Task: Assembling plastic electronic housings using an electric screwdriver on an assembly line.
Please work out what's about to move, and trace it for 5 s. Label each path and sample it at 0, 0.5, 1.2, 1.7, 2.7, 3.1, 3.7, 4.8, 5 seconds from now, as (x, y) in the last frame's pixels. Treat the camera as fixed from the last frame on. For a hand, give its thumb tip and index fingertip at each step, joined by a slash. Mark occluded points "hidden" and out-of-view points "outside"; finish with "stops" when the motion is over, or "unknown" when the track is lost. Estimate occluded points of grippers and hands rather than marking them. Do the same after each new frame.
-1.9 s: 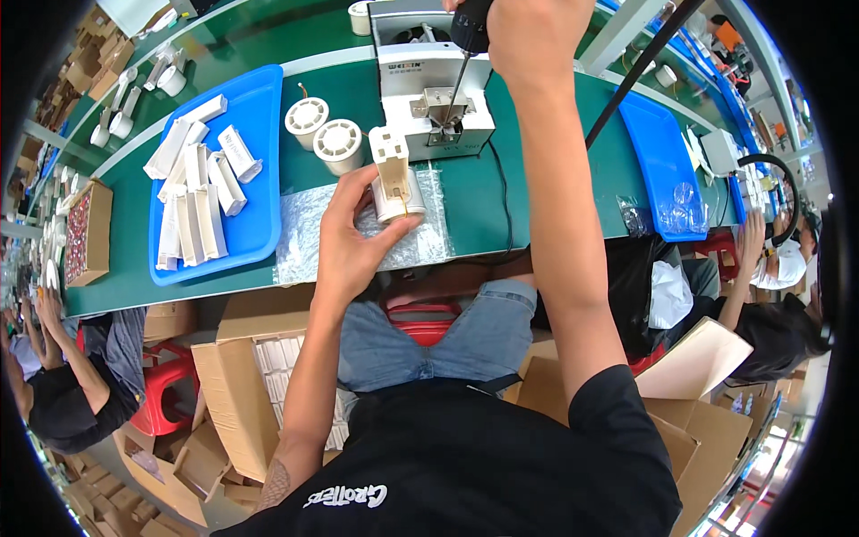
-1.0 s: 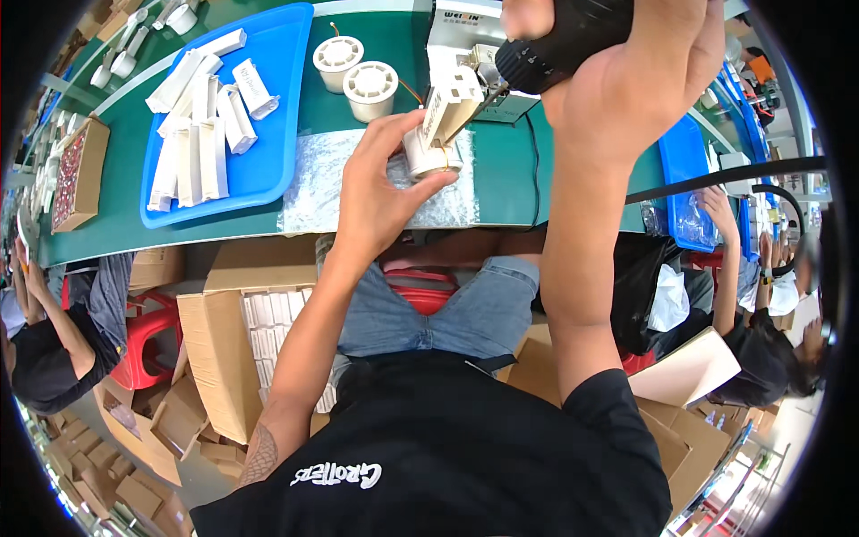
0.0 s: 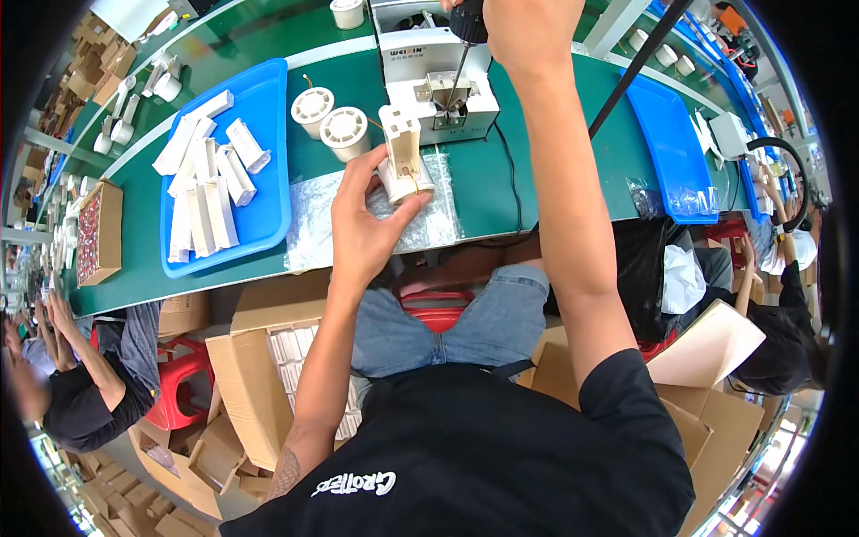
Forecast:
black electric screwdriver: (468, 20) (431, 71) (440, 48) (477, 4) (443, 55) (757, 107) (634, 41) (540, 52) (540, 52)
white fan housing with handle: (403, 158) (409, 158) (402, 161) (401, 158) (415, 156) (420, 153) (183, 83) (176, 76) (176, 76)
white cylindrical fan housing: (346, 12) (346, 12) (346, 12) (346, 12) (346, 12) (346, 12) (346, 12) (160, 163) (265, 248)
white plastic fan handle: (234, 175) (234, 175) (234, 175) (234, 175) (234, 175) (234, 175) (234, 175) (234, 175) (256, 159)
left hand: (425, 199)/(392, 151) (429, 197)/(393, 147) (424, 198)/(390, 155) (425, 199)/(392, 150) (432, 197)/(399, 148) (420, 201)/(385, 143) (177, 68)/(168, 77) (188, 179)/(177, 147) (254, 284)/(243, 263)
right hand: outside outside outside outside outside (790, 144)/(724, 12) (669, 89)/(657, 51) (263, 148)/(267, 144) (244, 140)/(245, 131)

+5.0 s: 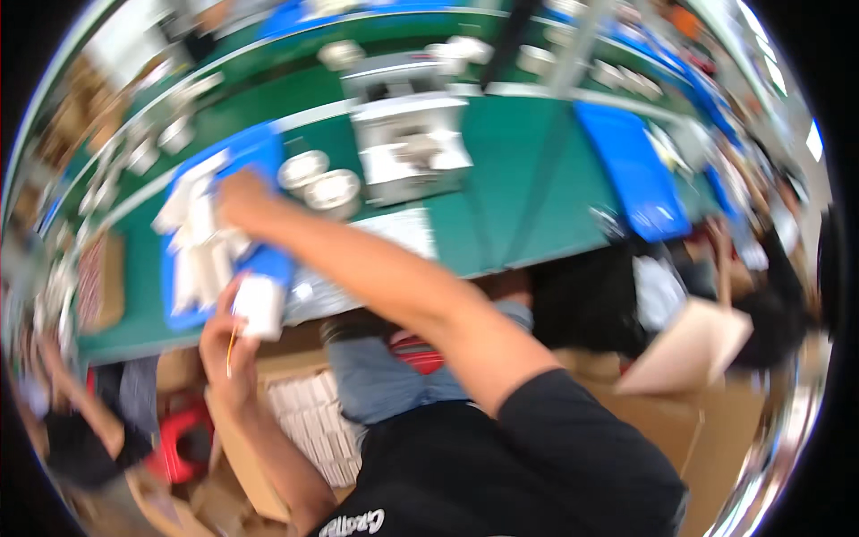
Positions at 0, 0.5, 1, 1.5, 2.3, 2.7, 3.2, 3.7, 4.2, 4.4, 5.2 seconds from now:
white cylindrical fan housing: (259, 306) (362, 268) (368, 267) (370, 258) (370, 266) (372, 249) (373, 267) (359, 254) (364, 267) stops
white plastic fan handle: (239, 231) (425, 175) (416, 205) (388, 221) (377, 232) (379, 204) (396, 225) (377, 216) (376, 240) (384, 237) (386, 221)
left hand: (251, 341)/(239, 323) (375, 253)/(374, 242) (380, 254)/(379, 243) (390, 278)/(359, 232) (387, 279)/(365, 232) (385, 259)/(359, 217) (390, 272)/(371, 231) (379, 272)/(358, 228) (384, 284)/(362, 229) (384, 284)/(366, 233) (388, 274)/(366, 235)
right hand: (227, 215)/(227, 206) (408, 199)/(438, 145) (385, 238)/(406, 178) (371, 252)/(374, 201) (368, 262)/(368, 215) (395, 255)/(396, 229) (395, 254)/(392, 233) (369, 252)/(401, 192) (368, 262)/(363, 220) (371, 260)/(369, 217) (393, 238)/(394, 220)

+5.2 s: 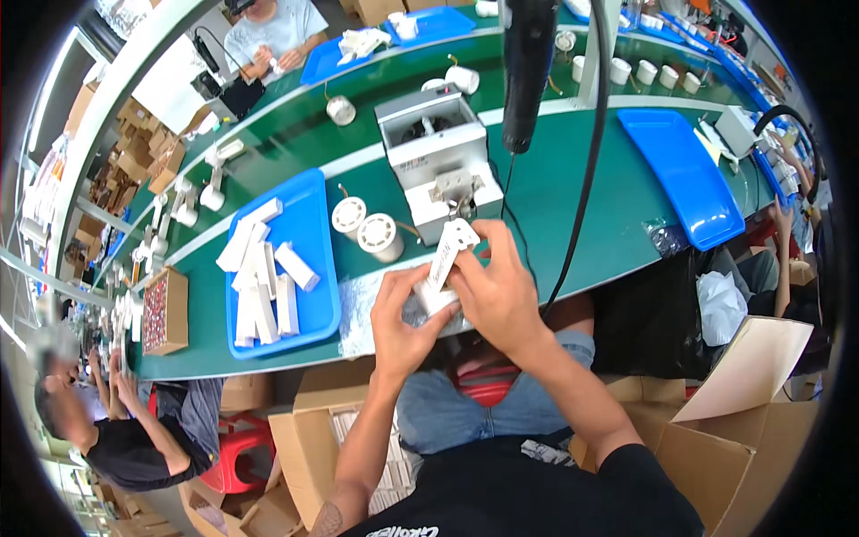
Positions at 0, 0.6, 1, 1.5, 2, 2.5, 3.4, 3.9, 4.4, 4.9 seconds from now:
black electric screwdriver: (526, 70) (526, 70) (568, 90) (434, 111) (460, 162) (447, 163) (497, 123) (451, 156) (552, 106) (637, 139)
white cylindrical fan housing: (435, 298) (432, 299) (433, 274) (435, 275) (431, 275) (434, 272) (432, 271) (429, 273) (426, 275) (254, 167)
white plastic fan handle: (451, 254) (450, 260) (431, 243) (428, 244) (429, 238) (436, 234) (431, 231) (428, 233) (429, 233) (248, 138)
left hand: (454, 306)/(432, 267) (455, 309)/(429, 272) (453, 295)/(424, 252) (453, 295)/(425, 251) (455, 290)/(425, 247) (457, 290)/(429, 247) (453, 284)/(421, 243) (457, 286)/(423, 244) (457, 288)/(428, 244) (257, 163)/(257, 164)
right hand: (457, 271)/(458, 253) (510, 127)/(555, 97) (566, 61)/(538, 49) (384, 23)/(394, 22) (420, 77)/(401, 44) (394, 117)/(407, 75) (446, 19)/(430, 8) (369, 105)/(386, 69) (554, 109)/(510, 114) (659, 153)/(614, 104)

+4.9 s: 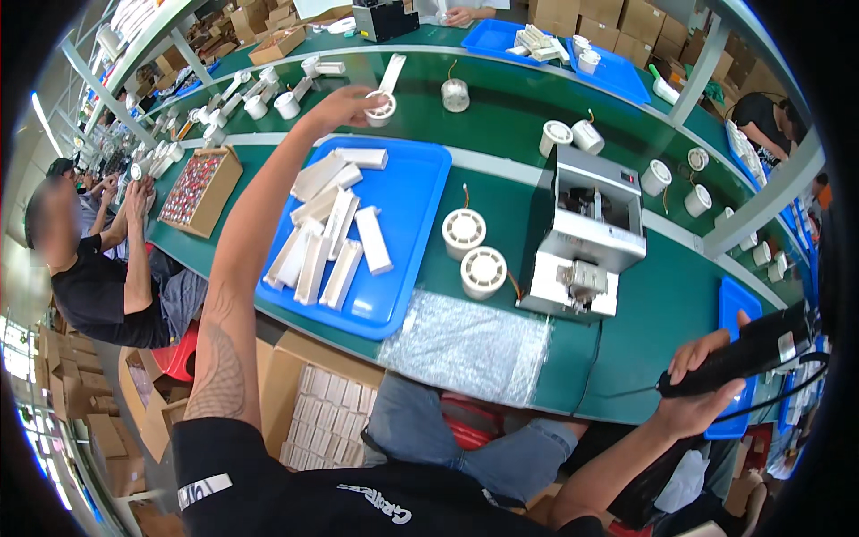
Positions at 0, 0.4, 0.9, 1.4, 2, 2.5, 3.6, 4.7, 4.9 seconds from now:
black electric screwdriver: (738, 356) (748, 387) (671, 214) stops
white cylindrical fan housing: (380, 107) (357, 111) stops
white plastic fan handle: (392, 75) (375, 93) (375, 93) (375, 93) (375, 93) (375, 93) (375, 93) hidden hidden
white cylindrical fan housing: (456, 94) (453, 98) (405, 204) (464, 330) (342, 369) (511, 353) (497, 348) (500, 334) (501, 334)
white plastic fan handle: (373, 240) (373, 240) (373, 240) (373, 240) (366, 226) (578, 371) (584, 382) (527, 348) (521, 346)
left hand: (384, 104)/(380, 102) (452, 97)/(440, 79) (364, 148)/(394, 153) (427, 312)/(452, 294) (342, 359)/(344, 324) (490, 344)/(501, 337) (524, 350)/(525, 343) (517, 370)/(515, 311) (516, 370)/(512, 314)
right hand: (745, 389)/(742, 308) (740, 404)/(744, 330) (411, 328)/(467, 249) (480, 352)/(472, 314) (381, 256)/(381, 237) (556, 381)/(589, 362) (581, 389)/(633, 361) (516, 353)/(534, 314) (511, 355)/(521, 315)

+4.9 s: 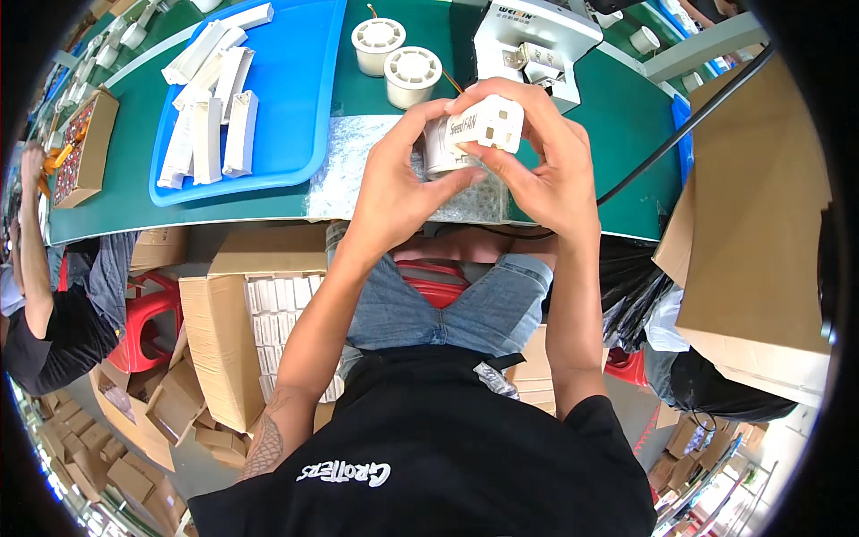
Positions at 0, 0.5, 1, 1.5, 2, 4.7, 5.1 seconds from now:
black electric screwdriver: (615, 4) (615, 4) (615, 4) (696, 77) (652, 21) (691, 55) (632, 52)
white cylindrical fan housing: (447, 145) (452, 151) (454, 158) (454, 150) (469, 146) stops
white plastic fan handle: (486, 126) (492, 126) (500, 121) (474, 111) (491, 105) (504, 93) (507, 94)
left hand: (480, 176)/(456, 111) (481, 183)/(465, 115) (482, 179)/(468, 123) (468, 178)/(454, 122) (481, 171)/(469, 112) (492, 162)/(473, 104) (493, 166)/(475, 106)
right hand: (472, 149)/(475, 90) (480, 147)/(474, 89) (700, 19)/(709, 10) (778, 107)/(720, 38) unknown

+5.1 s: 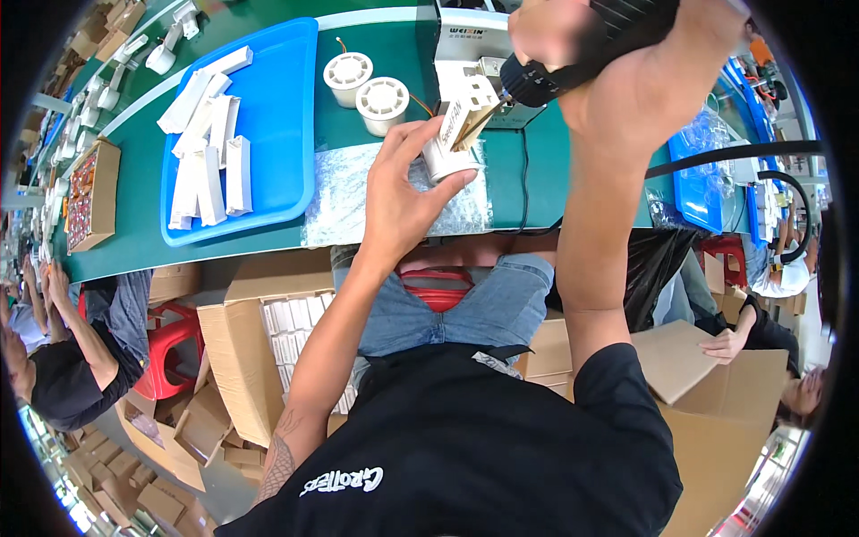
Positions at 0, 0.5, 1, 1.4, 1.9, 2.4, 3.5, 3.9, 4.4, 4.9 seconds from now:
black electric screwdriver: (584, 47) (512, 45) (546, 10) (620, 49) (547, 47) (495, 46) outside stops
white cylindrical fan housing: (450, 160) (448, 158) (452, 161) (461, 158) (452, 160) (455, 162) (400, 118) (222, 13) (188, 34) (188, 34)
white plastic fan handle: (466, 113) (451, 117) (453, 119) (473, 114) (464, 117) (465, 118) (357, 21) outside (205, 7) (205, 7)
white cylindrical fan housing: outside outside outside outside outside outside outside outside outside (428, 127)
left hand: (470, 178)/(446, 124) (464, 177)/(439, 126) (460, 178)/(437, 124) (470, 175)/(445, 120) (467, 176)/(441, 120) (465, 175)/(439, 119) (395, 122)/(372, 66) (217, 11)/(213, 13) outside (473, 128)/(427, 75)

